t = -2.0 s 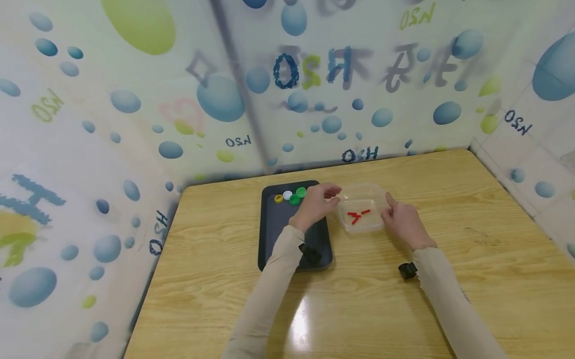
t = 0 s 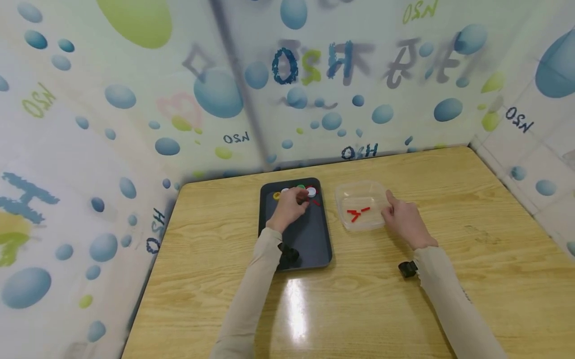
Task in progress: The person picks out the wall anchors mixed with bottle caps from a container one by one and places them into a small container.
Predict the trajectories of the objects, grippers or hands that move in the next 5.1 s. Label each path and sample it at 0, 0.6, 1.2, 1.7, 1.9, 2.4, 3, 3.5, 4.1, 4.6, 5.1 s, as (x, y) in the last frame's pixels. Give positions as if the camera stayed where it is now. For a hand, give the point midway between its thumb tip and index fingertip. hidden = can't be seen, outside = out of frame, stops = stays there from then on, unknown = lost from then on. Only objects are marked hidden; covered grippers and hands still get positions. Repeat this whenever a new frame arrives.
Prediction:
red wall anchor: hidden hidden (308, 198) (313, 196) (317, 195) (329, 193) (342, 195) (354, 198) (359, 199) (362, 201) (366, 204)
left hand: (305, 198) (306, 200) (307, 198) (312, 197) (315, 195) (327, 193) (338, 195) (350, 198) (357, 200) (360, 199) (348, 195)

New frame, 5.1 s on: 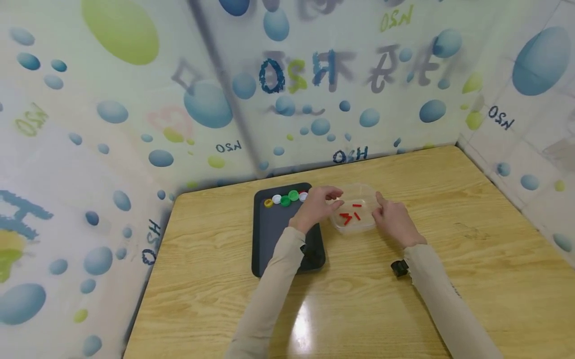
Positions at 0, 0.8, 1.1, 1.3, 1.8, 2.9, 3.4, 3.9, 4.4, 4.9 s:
red wall anchor: (309, 208) (309, 208) (309, 208) (309, 208) (309, 208) (309, 208) (309, 208) (309, 206) (310, 199) (319, 196)
left hand: (338, 198) (322, 193) (314, 193) (311, 194) (305, 198) (305, 205) (303, 206) (303, 205) (305, 197) (314, 193)

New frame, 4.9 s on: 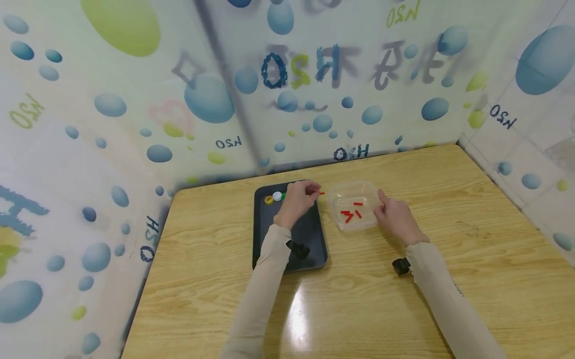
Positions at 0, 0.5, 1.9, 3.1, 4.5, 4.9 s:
red wall anchor: (321, 193) (335, 193) (354, 202) stops
left hand: (316, 190) (328, 191) (350, 197) (310, 188) (300, 189) (300, 191)

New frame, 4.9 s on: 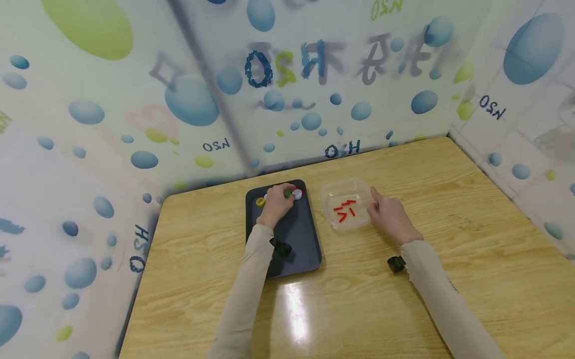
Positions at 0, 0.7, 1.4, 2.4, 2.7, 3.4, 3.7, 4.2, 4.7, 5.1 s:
white bottle cap: (296, 194) (302, 205) (304, 216) stops
left hand: (291, 191) (295, 199) (295, 203) (294, 191) (294, 191) (292, 194) (291, 195) (292, 193) (292, 190) (301, 186)

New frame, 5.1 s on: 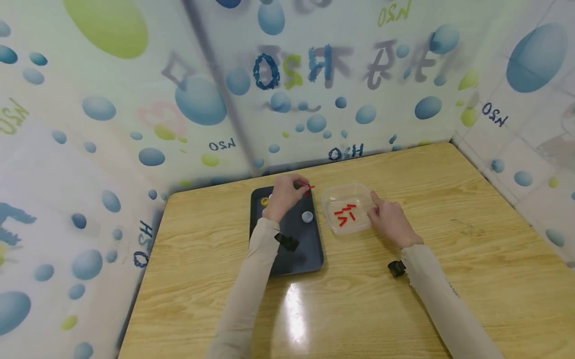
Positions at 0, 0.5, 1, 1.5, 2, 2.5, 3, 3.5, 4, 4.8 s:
red wall anchor: (311, 186) (321, 193) (330, 194) (342, 196) (352, 202) (352, 204) hidden hidden hidden hidden
left hand: (304, 186) (315, 192) (324, 193) (334, 195) (344, 200) (345, 203) (338, 199) (307, 193) (297, 195) (296, 191)

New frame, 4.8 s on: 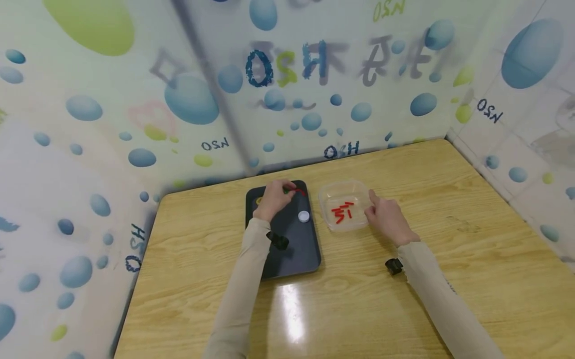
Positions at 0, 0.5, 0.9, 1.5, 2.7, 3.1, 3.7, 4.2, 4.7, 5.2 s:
red wall anchor: (297, 189) (297, 189) (297, 189) (299, 190) (300, 193) (301, 191) (316, 194) (325, 196) (334, 197) (345, 200)
left hand: (291, 190) (292, 191) (292, 190) (291, 192) (292, 193) (294, 190) (311, 192) (318, 195) (327, 197) (338, 199)

